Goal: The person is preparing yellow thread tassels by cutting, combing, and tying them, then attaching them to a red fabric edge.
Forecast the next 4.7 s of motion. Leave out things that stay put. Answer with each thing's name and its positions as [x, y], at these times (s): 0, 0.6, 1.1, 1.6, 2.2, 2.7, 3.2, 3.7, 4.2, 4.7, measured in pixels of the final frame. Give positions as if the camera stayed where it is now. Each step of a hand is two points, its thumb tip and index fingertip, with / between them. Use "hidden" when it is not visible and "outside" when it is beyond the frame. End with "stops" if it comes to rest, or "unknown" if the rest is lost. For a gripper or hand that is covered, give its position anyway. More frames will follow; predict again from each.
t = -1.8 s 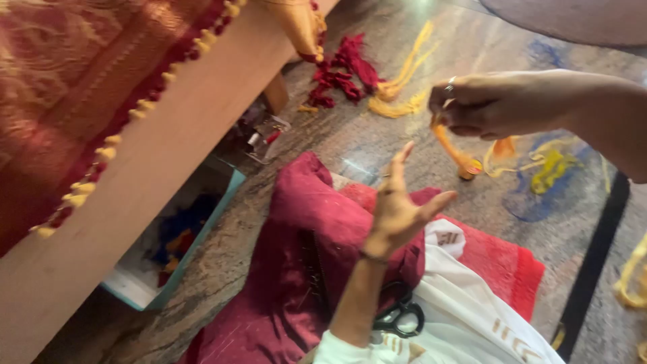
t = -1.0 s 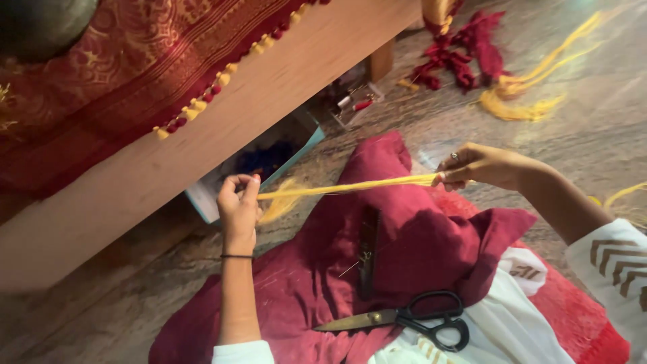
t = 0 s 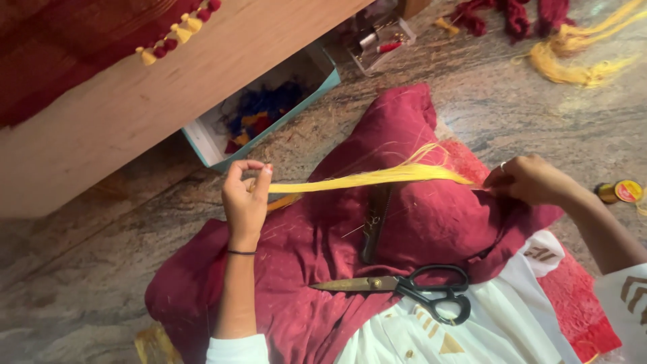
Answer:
yellow thread bundle: [329, 184] [290, 194] [288, 185] [274, 180] [248, 179] [230, 164] [212, 190] [198, 175] [209, 174] [205, 140]
left hand: [267, 168]/[261, 171] [249, 168]/[243, 170] [225, 162]/[222, 166] [195, 143]/[189, 147] [199, 106]/[193, 106] [173, 113]/[169, 111] [121, 126]/[120, 127] [135, 115]/[134, 120] [167, 97]/[167, 101] [122, 97]/[121, 102]
right hand: [491, 190]/[486, 182] [327, 189]/[315, 193] [360, 146]/[357, 167] [414, 163]/[427, 179] [408, 131]/[401, 126] [282, 172]/[277, 178] [390, 195]/[373, 199] [444, 143]/[440, 155] [344, 154]/[329, 119] [359, 178]/[338, 154]

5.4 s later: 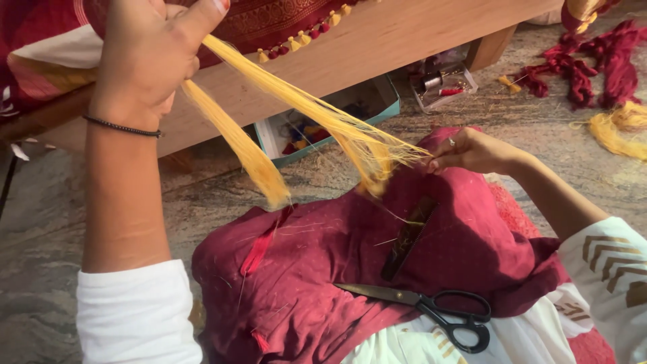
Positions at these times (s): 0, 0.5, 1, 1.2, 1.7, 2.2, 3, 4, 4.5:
yellow thread bundle: [283, 93] [281, 144] [295, 154] [305, 143] [305, 135] [310, 132] [299, 93] [288, 115] [299, 133]
left hand: outside/[208, 15] [242, 70]/[244, 77] [290, 106]/[291, 107] [313, 111]/[311, 111] [288, 91]/[289, 98] [309, 92]/[308, 95] [260, 12]/[254, 24] [239, 27]/[237, 42] [297, 89]/[300, 94]
right hand: [436, 166]/[428, 166] [497, 146]/[480, 143] [481, 153]/[476, 145] [383, 112]/[374, 95] [454, 166]/[447, 187] [453, 107]/[453, 101] [422, 140]/[410, 140] [491, 106]/[483, 113] [513, 107]/[505, 106]

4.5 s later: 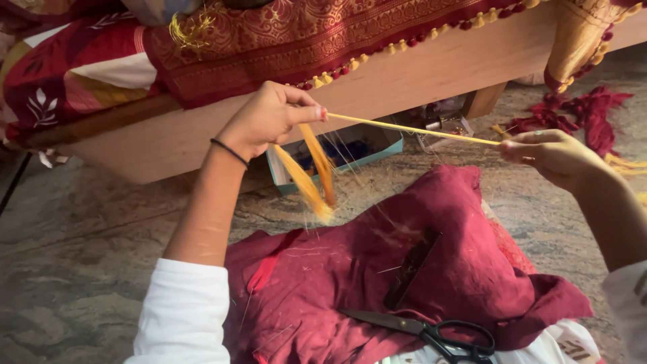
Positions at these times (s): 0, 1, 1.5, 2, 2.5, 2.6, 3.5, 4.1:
yellow thread bundle: [315, 154] [357, 171] [359, 171] [351, 175] [356, 205] [360, 204] [363, 180] [370, 177]
left hand: [321, 112]/[323, 118] [357, 115]/[357, 146] [348, 117]/[353, 129] [359, 125]/[355, 135] [348, 194]/[345, 177] [363, 194]/[355, 169] [364, 127]/[365, 135] [338, 141]/[340, 151]
right hand: [512, 143]/[504, 142] [395, 134]/[390, 141] [414, 177]/[410, 183] [540, 175]/[526, 177] [602, 113]/[595, 116] [599, 110]/[592, 115] [392, 151]/[383, 138] [480, 216]/[470, 221]

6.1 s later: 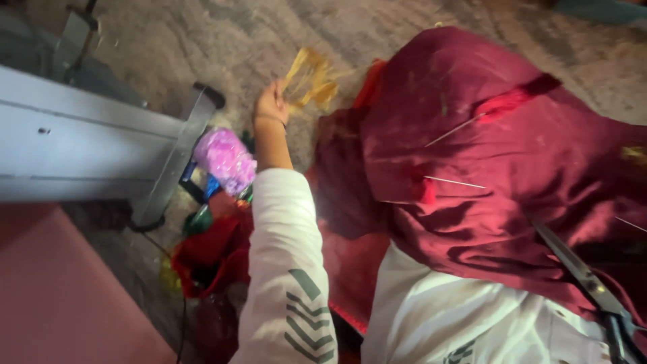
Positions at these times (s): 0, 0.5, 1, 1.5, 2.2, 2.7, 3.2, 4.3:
yellow thread bundle: hidden hidden hidden outside [476, 144] [480, 133] outside outside
black-handled scissors: [602, 298] [602, 298] [602, 298] [602, 298] [602, 298] [602, 298] [602, 298] outside
left hand: [272, 81]/[274, 81] [267, 151]/[272, 157] [354, 44]/[354, 46] outside [393, 87]/[379, 82] [407, 68]/[396, 66] outside [595, 108]/[600, 104]

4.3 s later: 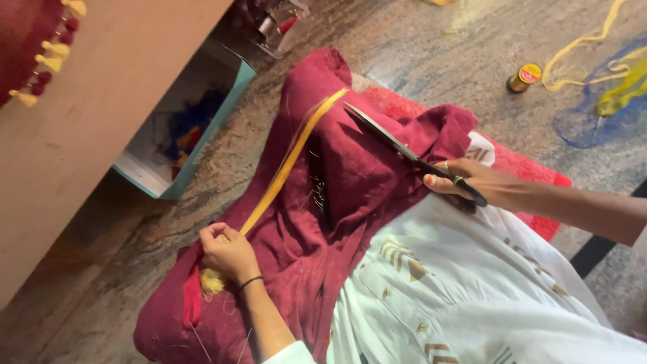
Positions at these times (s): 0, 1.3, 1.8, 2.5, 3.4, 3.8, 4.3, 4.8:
yellow thread bundle: [278, 180] [293, 188] [215, 313] [206, 326] [212, 328] [204, 334] stops
black-handled scissors: [417, 160] [405, 245] stops
left hand: [226, 227]/[223, 227] [220, 241]/[219, 240] [154, 362]/outside [248, 227]/[241, 223] [278, 236]/[268, 227] [269, 231]/[262, 225] [254, 232]/[253, 225] [243, 229]/[245, 225]
right hand: [426, 180]/[448, 194] [276, 248]/[256, 233] [292, 213]/[300, 219] [270, 228]/[265, 229] [290, 221]/[286, 225] [309, 209]/[311, 207] [304, 208]/[303, 206] [291, 205]/[281, 206]

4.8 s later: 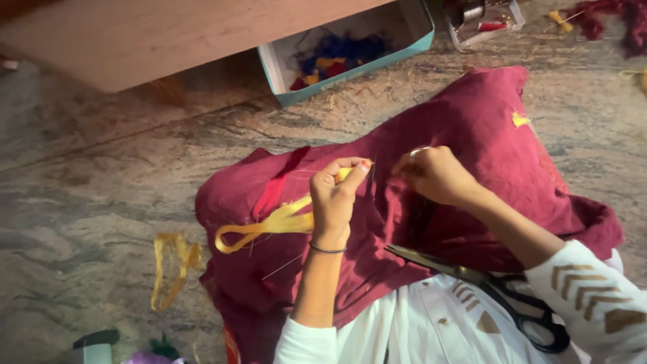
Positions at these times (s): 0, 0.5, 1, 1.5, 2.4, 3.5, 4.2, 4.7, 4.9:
yellow thread bundle: [281, 221] [278, 227] [282, 221] [284, 215] [288, 216] [291, 219] [307, 213] stops
steel sewing needle: hidden hidden [362, 147] [391, 148] [377, 152] [376, 165] [393, 159] [401, 173] [395, 166]
left hand: [364, 164]/[367, 161] [348, 163]/[349, 162] [355, 151]/[358, 152] [365, 151]/[367, 153] [364, 154]/[367, 155] [353, 147]/[357, 145] [339, 135]/[376, 143] [394, 151]/[386, 141] [384, 140]/[387, 141]
right hand: [406, 173]/[395, 168] [368, 155]/[374, 148] [374, 153]/[374, 152] [388, 150]/[397, 150] [385, 152]/[396, 155] [374, 153]/[371, 145] [390, 136]/[392, 140] [396, 138]/[392, 147] [401, 132]/[395, 133]

